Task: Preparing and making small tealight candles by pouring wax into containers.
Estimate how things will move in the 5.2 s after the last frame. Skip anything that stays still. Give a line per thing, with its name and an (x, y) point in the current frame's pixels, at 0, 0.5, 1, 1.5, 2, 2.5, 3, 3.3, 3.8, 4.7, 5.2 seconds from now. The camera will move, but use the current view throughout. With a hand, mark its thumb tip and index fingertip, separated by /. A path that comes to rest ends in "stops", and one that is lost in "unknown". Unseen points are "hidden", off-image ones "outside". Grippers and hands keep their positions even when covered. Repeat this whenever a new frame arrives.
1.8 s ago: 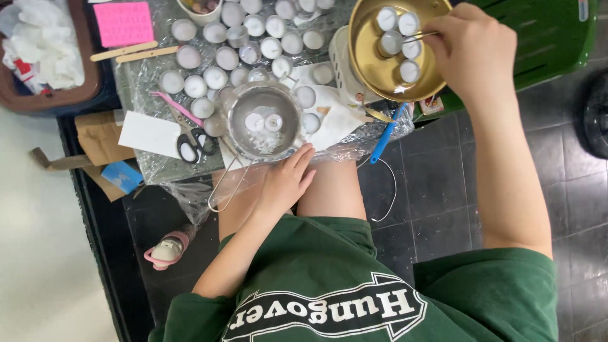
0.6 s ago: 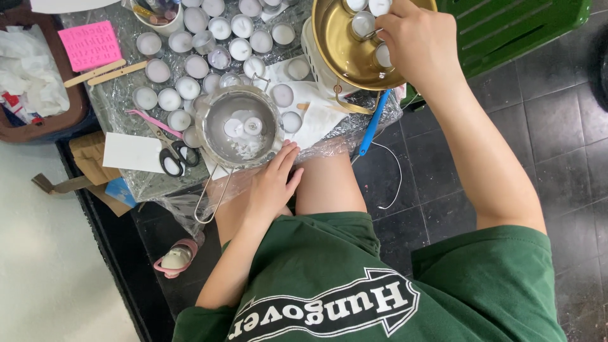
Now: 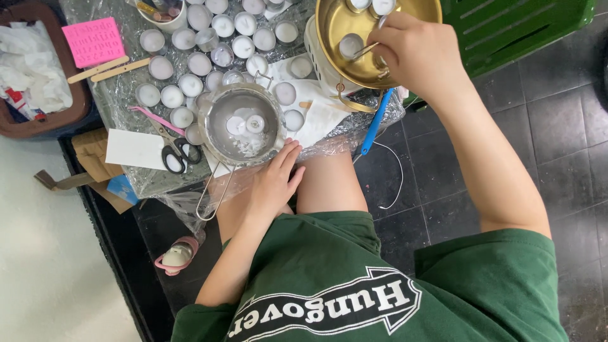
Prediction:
metal tweezers: (365, 50) (373, 2) (372, 17) (370, 17) (371, 13) (350, 10) (315, 108) hidden hidden (326, 134) (321, 133)
white tealight in metal cup: (351, 47) (354, 61) stops
white tealight in metal cup: (358, 3) (359, 1) (361, 10) (359, 9) (360, 8) (335, 7) (300, 97) (323, 113) (314, 120) (315, 127) (306, 122)
right hand: (384, 45)/(379, 42) (384, 3)/outside (388, 16)/(390, 12) (392, 12)/(387, 9) (398, 10)/(384, 5) (386, 11)/(369, 4) (336, 111)/(323, 105) (347, 127)/(336, 117) (339, 132)/(327, 126) (339, 133)/(331, 127) (332, 133)/(326, 128)

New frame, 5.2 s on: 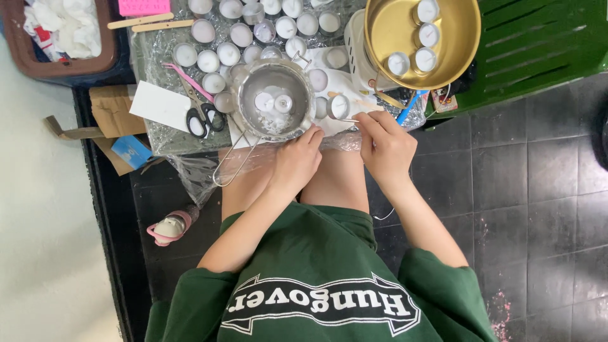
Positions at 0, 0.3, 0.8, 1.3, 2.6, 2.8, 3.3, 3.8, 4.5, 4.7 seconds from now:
metal tweezers: (350, 121) (301, 114) (292, 98) (300, 87) (294, 107) (297, 109) (420, 30) (458, 13) (439, 41) (439, 42)
white tealight in metal cup: (339, 106) (290, 102) (273, 91) (283, 77) (278, 96) (280, 98) (409, 20) (386, 23) stops
left hand: (315, 150)/(319, 133) (315, 154)/(317, 132) (312, 160)/(312, 144) (256, 142)/(230, 131) (258, 141)/(241, 135) (258, 140)/(241, 137) (255, 140)/(242, 123) (252, 141)/(240, 126) (250, 141)/(234, 136) (250, 142)/(234, 137)
right hand: (360, 123)/(356, 117) (314, 113)/(310, 107) (299, 101)/(294, 96) (308, 91)/(299, 87) (302, 109)/(297, 102) (307, 114)/(303, 106) (439, 33)/(427, 26) (476, 20)/(475, 9) (461, 42)/(455, 37) (461, 44)/(453, 38)

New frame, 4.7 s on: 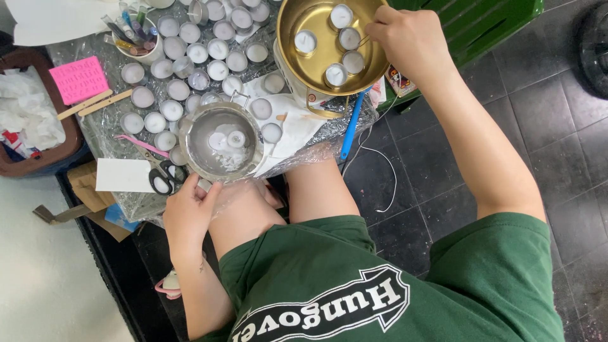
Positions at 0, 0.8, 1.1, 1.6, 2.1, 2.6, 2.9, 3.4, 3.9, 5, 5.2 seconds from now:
metal tweezers: (364, 40) (382, 35) (395, 29) (402, 35) (385, 85) (315, 140) (315, 132) (305, 139) (308, 137) (239, 129) (237, 126)
white tealight in metal cup: (349, 39) (370, 30) (383, 23) (388, 28) (366, 74) (302, 135) (304, 123) (296, 132) (297, 131) (220, 123) (220, 120)
right hand: (384, 36)/(375, 33) (404, 33)/(393, 33) (421, 29)/(408, 27) (423, 34)/(414, 32) (409, 79)/(400, 79) (336, 145)/(320, 136) (331, 136)/(317, 124) (324, 143)/(307, 132) (326, 140)/(312, 132) (247, 131)/(241, 125) (248, 128)/(241, 127)

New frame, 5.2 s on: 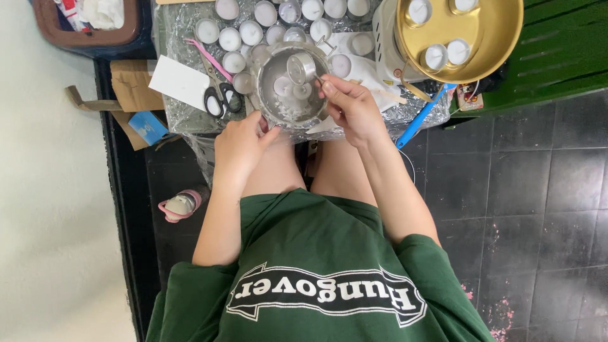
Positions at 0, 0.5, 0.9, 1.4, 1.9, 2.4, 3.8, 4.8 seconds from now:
metal tweezers: (318, 80) (329, 75) (329, 79) (325, 87) (323, 100) (414, 81) (480, 15) (497, 35)
white tealight in metal cup: (301, 67) (309, 58) (310, 62) (315, 73) (312, 87) (404, 58) (443, 11) (443, 11)
white tealight in metal cup: (465, 3) (465, 3) (465, 3) (465, 3) (465, 3) (465, 3) (465, 6) (483, 29)
right hand: (329, 86)/(319, 82) (334, 82)/(326, 80) (334, 86)/(327, 84) (339, 90)/(334, 83) (347, 105)/(333, 95) (439, 80)/(429, 72) (507, 17)/(501, 9) (525, 40)/(513, 38)

